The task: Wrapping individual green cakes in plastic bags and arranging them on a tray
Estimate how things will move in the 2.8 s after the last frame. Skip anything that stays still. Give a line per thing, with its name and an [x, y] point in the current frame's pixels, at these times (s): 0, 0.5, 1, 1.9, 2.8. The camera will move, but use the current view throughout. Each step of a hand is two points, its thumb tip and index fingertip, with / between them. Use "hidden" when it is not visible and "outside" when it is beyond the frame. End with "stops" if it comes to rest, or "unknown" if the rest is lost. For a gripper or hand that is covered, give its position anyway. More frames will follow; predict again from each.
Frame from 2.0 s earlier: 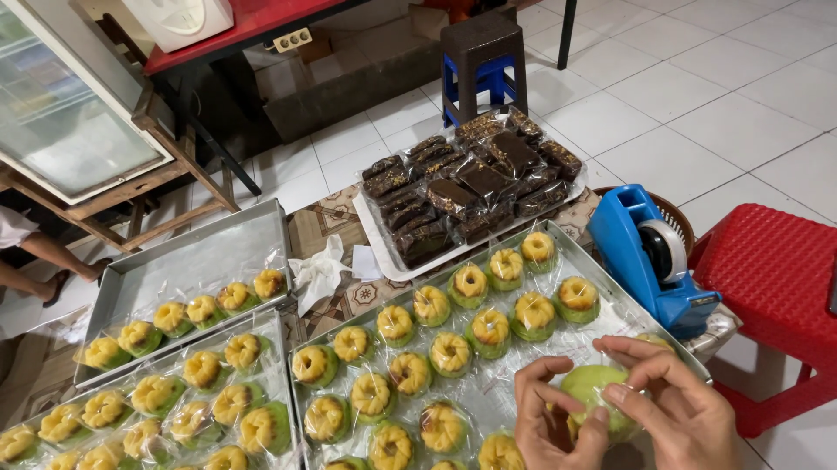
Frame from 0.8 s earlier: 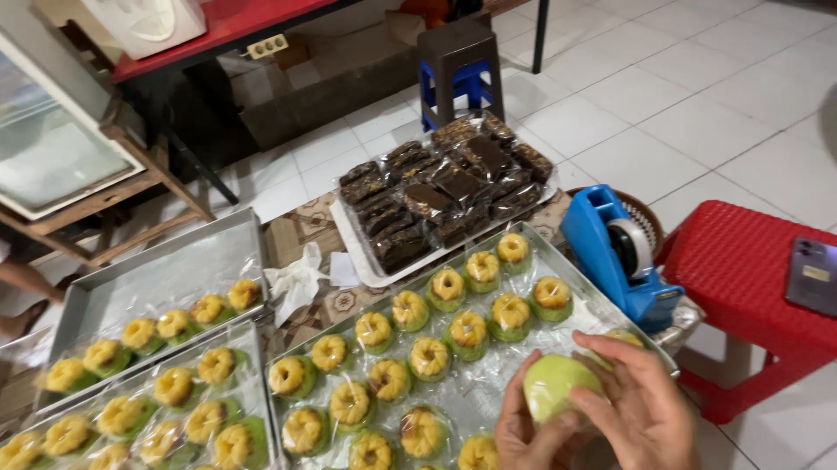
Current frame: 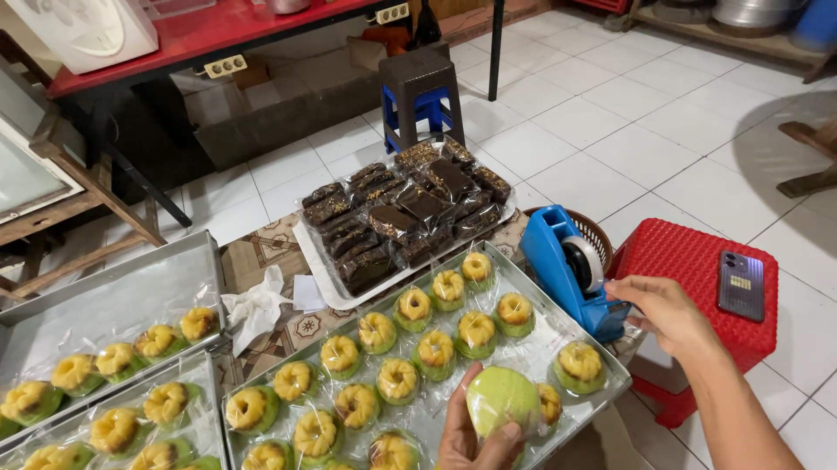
green and yellow cake in clear wrapper: [504, 403] [520, 400] [524, 397] [522, 397] [492, 384]
piece of clear tape: [607, 283] [622, 317] [630, 358] hidden hidden
left hand: [515, 423]/[477, 368] [532, 421]/[494, 367] [541, 420]/[503, 363] [539, 426]/[509, 359] [470, 441]/[452, 380]
right hand: [604, 286]/[606, 292] [631, 329]/[631, 330] [644, 364]/[649, 391] [534, 421]/[553, 369] [513, 389]/[470, 360]

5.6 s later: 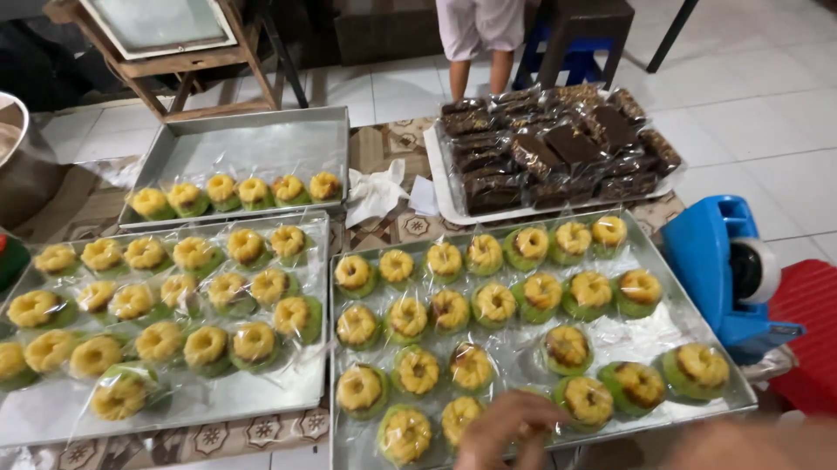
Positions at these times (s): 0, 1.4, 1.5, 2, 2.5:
green and yellow cake with dark brown patch in clear wrapper: [471, 367] [481, 354] [487, 351] [475, 348] [445, 337]
left hand: [540, 428]/[567, 421] [458, 384]/[458, 364] [460, 382]/[455, 357] [456, 359]/[446, 329] [426, 357]/[423, 328]

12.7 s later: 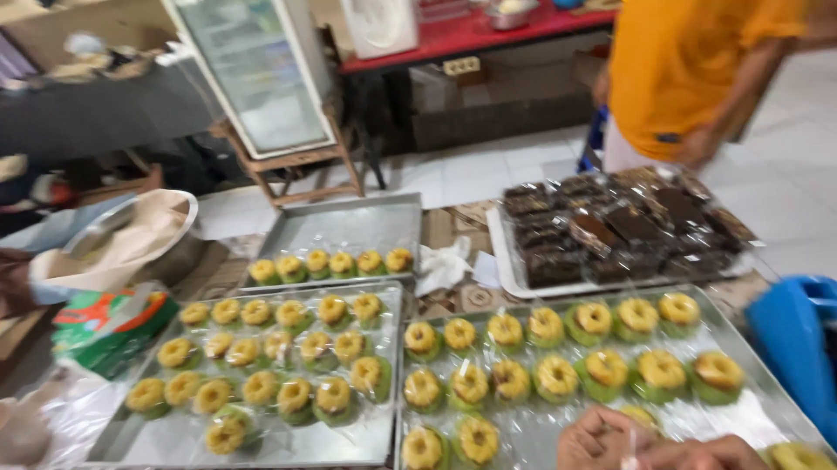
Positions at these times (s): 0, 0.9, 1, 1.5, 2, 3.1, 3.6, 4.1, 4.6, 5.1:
green and yellow cake with dark brown patch in clear wrapper: hidden outside outside outside outside [674, 445] [669, 439] [660, 427] [664, 432] [680, 442]
left hand: [627, 454]/[639, 442] [672, 463]/[659, 455] [679, 466]/[658, 458] [664, 458]/[657, 453] [661, 455]/outside [676, 464]/[653, 410] [676, 446]/[664, 409] [663, 437]/[649, 408] [670, 440]/[653, 415] [689, 447]/[676, 421]
right hand: [703, 467]/[660, 468] [701, 438]/[692, 433] [697, 438]/[686, 437] [692, 443]/[687, 425] [689, 450]/[719, 403] [685, 457]/[701, 399] [737, 441]/[720, 400] outside/[707, 464] outside/[702, 468] [698, 469]/outside

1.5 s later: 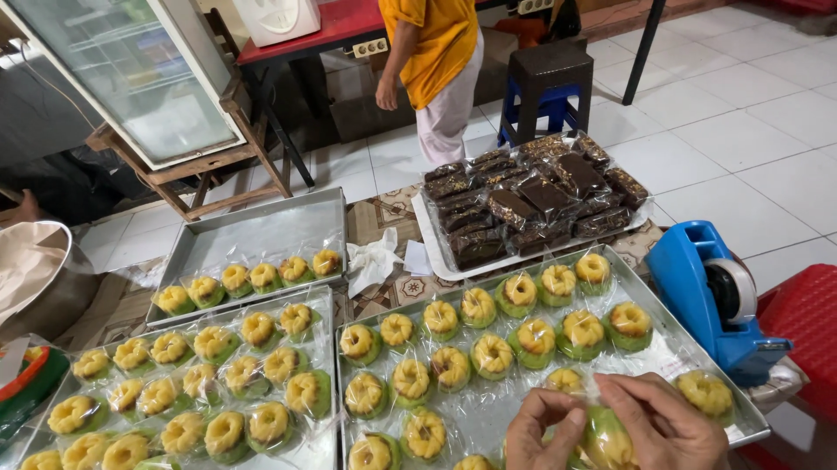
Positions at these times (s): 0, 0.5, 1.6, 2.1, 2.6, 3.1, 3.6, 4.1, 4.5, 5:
green and yellow cake with dark brown patch in clear wrapper: [605, 439] [605, 440] [587, 401] [584, 394] [575, 385] [579, 389] [592, 396] [600, 392] [609, 401] [590, 388]
left hand: [583, 411]/[577, 407] [580, 409]/[566, 427] [588, 419]/[567, 371] [589, 400]/[578, 366] [579, 393]/[566, 368] [585, 395]/[570, 373] [600, 399]/[588, 375] [602, 407]/[600, 371] [616, 429]/[616, 372] [592, 399]/[590, 368]
right hand: [602, 394]/[597, 378] [599, 402]/[619, 354] [596, 410]/[606, 351] [636, 385]/[620, 349] [603, 422]/[616, 411] [614, 425]/[611, 417] [608, 419]/[608, 425] [618, 422]/[611, 420] [614, 417]/[608, 405] [613, 448]/[623, 409]

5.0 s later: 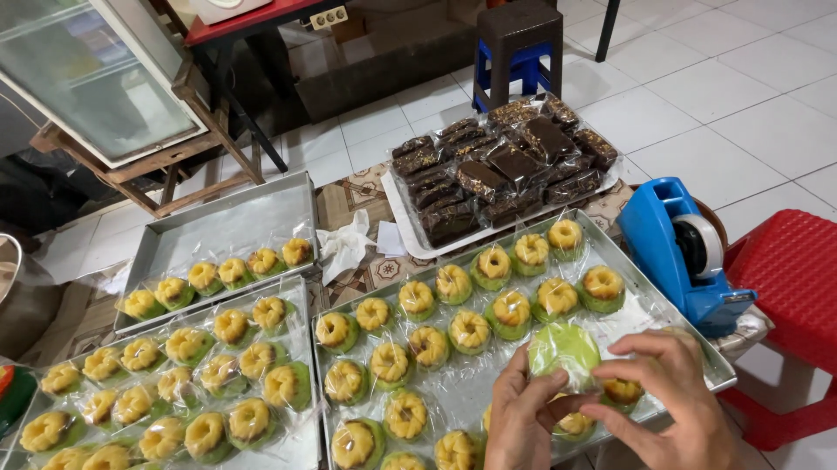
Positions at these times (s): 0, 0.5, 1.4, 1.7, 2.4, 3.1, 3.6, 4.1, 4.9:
green and yellow cake with dark brown patch in clear wrapper: [564, 358] [571, 358] [579, 368] [586, 370] [603, 367] [607, 398] [610, 406] [611, 403] [603, 396]
left hand: [565, 369]/[564, 337] [556, 372]/[560, 334] [579, 378]/[565, 345] [590, 389]/[576, 351] [603, 405]/[568, 323] [585, 379]/[582, 366] [589, 372]/[572, 374] [581, 384]/[572, 364] [589, 406]/[577, 351]
right hand: [588, 415]/[597, 376] [602, 418]/[611, 414] [600, 428]/[596, 414] [602, 427]/[601, 408] [625, 399]/[632, 369] [619, 377]/[635, 345] [617, 387]/[619, 370] [608, 399]/[603, 389] [610, 400]/[609, 375]

